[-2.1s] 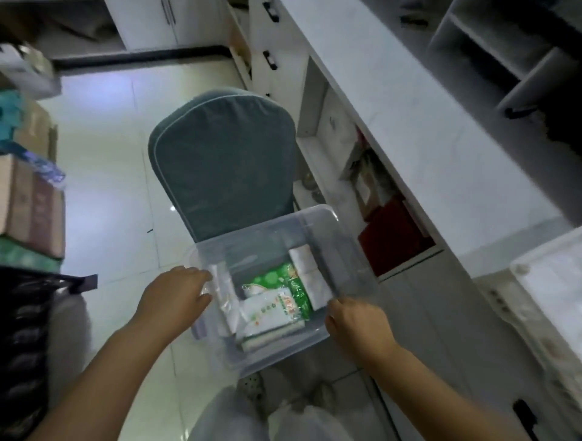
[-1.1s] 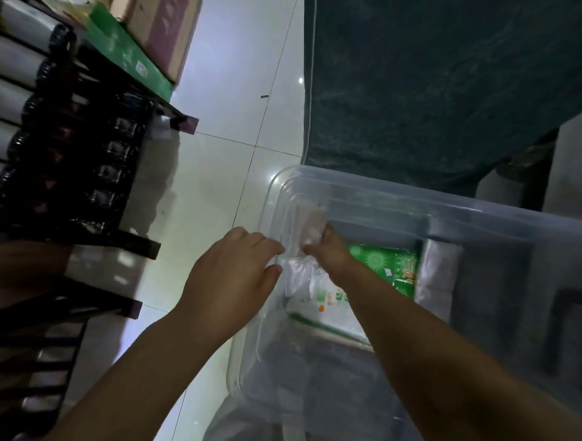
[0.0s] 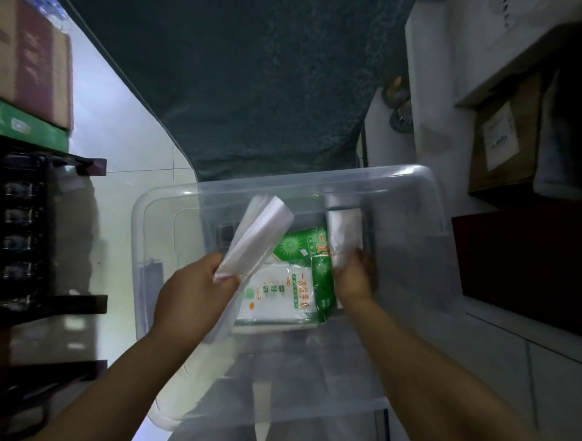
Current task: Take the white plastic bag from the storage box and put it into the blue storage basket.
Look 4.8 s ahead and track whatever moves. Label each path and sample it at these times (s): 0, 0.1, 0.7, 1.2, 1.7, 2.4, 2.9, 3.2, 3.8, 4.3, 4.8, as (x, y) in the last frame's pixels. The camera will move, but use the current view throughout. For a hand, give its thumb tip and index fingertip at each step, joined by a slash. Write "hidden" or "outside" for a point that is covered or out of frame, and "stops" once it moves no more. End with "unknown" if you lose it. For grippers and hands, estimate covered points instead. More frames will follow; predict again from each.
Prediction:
folded white plastic bag bundle: (247, 259) (250, 259) (240, 256) (252, 280) outside hidden hidden hidden hidden hidden hidden
folded white plastic bag bundle: (346, 250) (346, 249) (354, 244) (317, 258) outside hidden hidden hidden hidden hidden hidden
left hand: (234, 270)/(234, 270) (235, 270)/(235, 272) (228, 267)/(228, 263) (265, 314)/(250, 312) unknown
right hand: (336, 267)/(354, 253) (328, 273)/(355, 252) (363, 271)/(364, 252) (284, 343)/(267, 301) unknown

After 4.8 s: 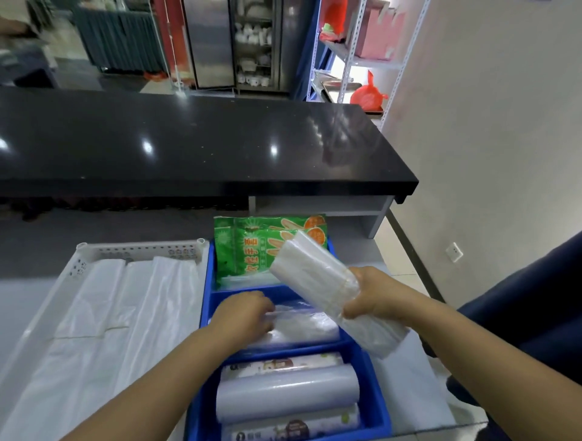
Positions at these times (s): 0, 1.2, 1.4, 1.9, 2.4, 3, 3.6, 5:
folded white plastic bag bundle: (336, 293) (266, 316) (265, 312) (266, 308) (265, 305) (266, 306) (279, 307) (259, 334)
folded white plastic bag bundle: (340, 291) (266, 304) (264, 300) (267, 302) (266, 297) (266, 296) (279, 297) (259, 321)
translucent plastic bag stack: (291, 327) (288, 333) (287, 332) (289, 332) (287, 334) (285, 331) (281, 331) (269, 344)
left hand: (273, 321)/(275, 310) (262, 332)/(266, 325) (263, 331)/(268, 324) (262, 334)/(265, 323) (264, 332)/(266, 326) (267, 331)/(267, 326) (251, 328)/(253, 299) (177, 356)/(179, 335)
right hand: (338, 316)/(330, 285) (286, 315)/(280, 304) (286, 310)/(278, 299) (280, 320)/(274, 310) (285, 315)/(279, 309) (281, 310)/(288, 307) (296, 320)/(298, 305) (241, 319)/(244, 314)

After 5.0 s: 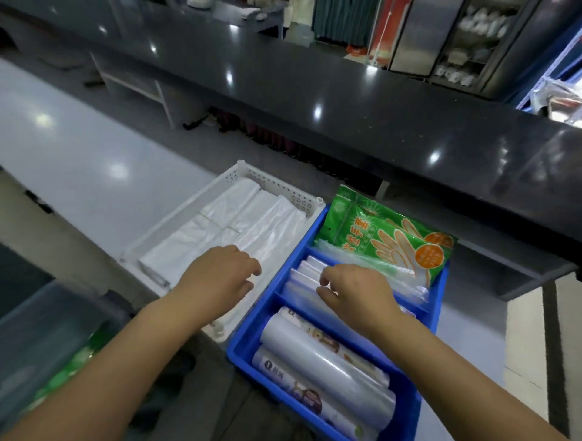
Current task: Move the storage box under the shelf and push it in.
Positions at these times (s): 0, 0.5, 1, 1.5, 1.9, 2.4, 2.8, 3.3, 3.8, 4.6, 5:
clear plastic storage box: (50, 350) (50, 350) (50, 350) (32, 401) (47, 406) (52, 412) (59, 431) outside outside outside outside
left hand: (258, 273)/(267, 260) outside outside outside outside outside outside outside outside outside outside
right hand: (317, 281)/(320, 279) (89, 354)/(110, 349) outside (20, 368)/(30, 374) (48, 397)/(54, 400) (24, 424)/(35, 429) outside outside unknown

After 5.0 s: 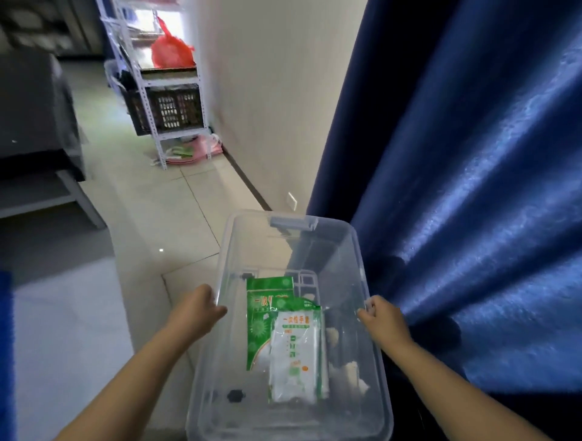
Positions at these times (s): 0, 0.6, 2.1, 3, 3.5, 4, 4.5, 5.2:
clear plastic storage box: (291, 327) (234, 208) (131, 75) (38, 43) (14, 32) (28, 39) (49, 68) (75, 96)
left hand: (225, 307)/(215, 307) (173, 201)/(166, 206) (85, 75)/(79, 78) outside outside outside (21, 68)/(20, 70) (53, 97)/(52, 99)
right hand: (359, 312)/(370, 318) (278, 184)/(281, 184) (155, 62)/(155, 60) (61, 32)/(62, 33) (45, 27)/(50, 29) (57, 38)/(60, 39) (72, 65)/(77, 66) (97, 93)/(101, 93)

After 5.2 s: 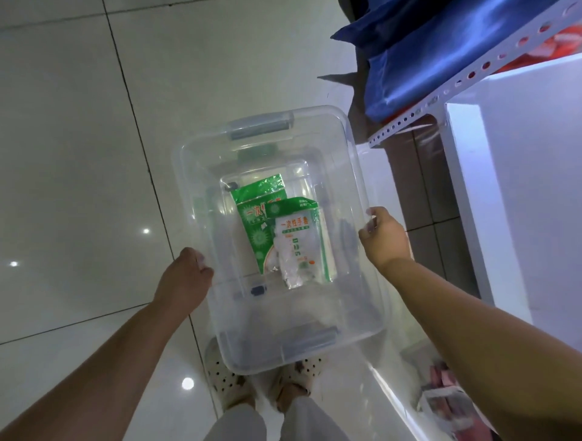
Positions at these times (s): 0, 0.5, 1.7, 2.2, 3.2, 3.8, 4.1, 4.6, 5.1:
clear plastic box lid: outside outside outside (373, 230) (291, 222) (288, 221) (299, 234) (308, 259) (310, 264)
left hand: (206, 268)/(200, 262) (252, 244)/(248, 240) (316, 201)/(329, 184) (288, 266)/(419, 220) (167, 273)/(193, 271) (235, 303)/(278, 276) (259, 304)/(298, 290) (244, 200)/(268, 173) (265, 168)/(256, 149)
right hand: (364, 228)/(369, 210) (468, 267)/(457, 253) outside outside (295, 359)/(300, 365) (300, 342)/(307, 351) (337, 354)/(339, 365) (325, 321)/(350, 309) (312, 286)/(332, 279)

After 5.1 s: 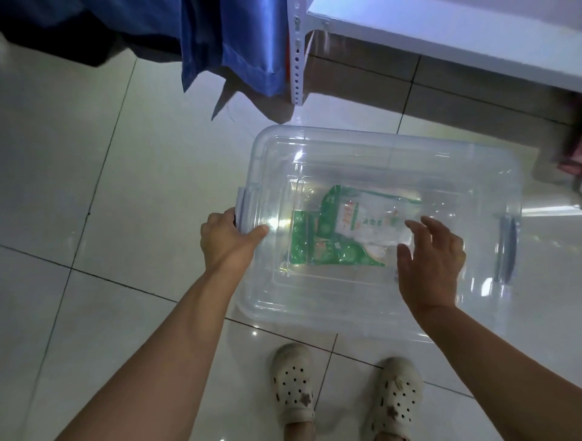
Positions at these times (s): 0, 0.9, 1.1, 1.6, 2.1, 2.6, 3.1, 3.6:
clear plastic storage box: (375, 232) (391, 244) (438, 264) outside outside outside outside outside
clear plastic box lid: (377, 232) (397, 245) (451, 264) outside outside outside outside outside
left hand: (266, 225)/(244, 222) (272, 245)/(269, 255) (287, 245)/(284, 263) outside unknown
right hand: (404, 248)/(410, 225) (514, 259)/(527, 266) outside outside outside outside outside outside

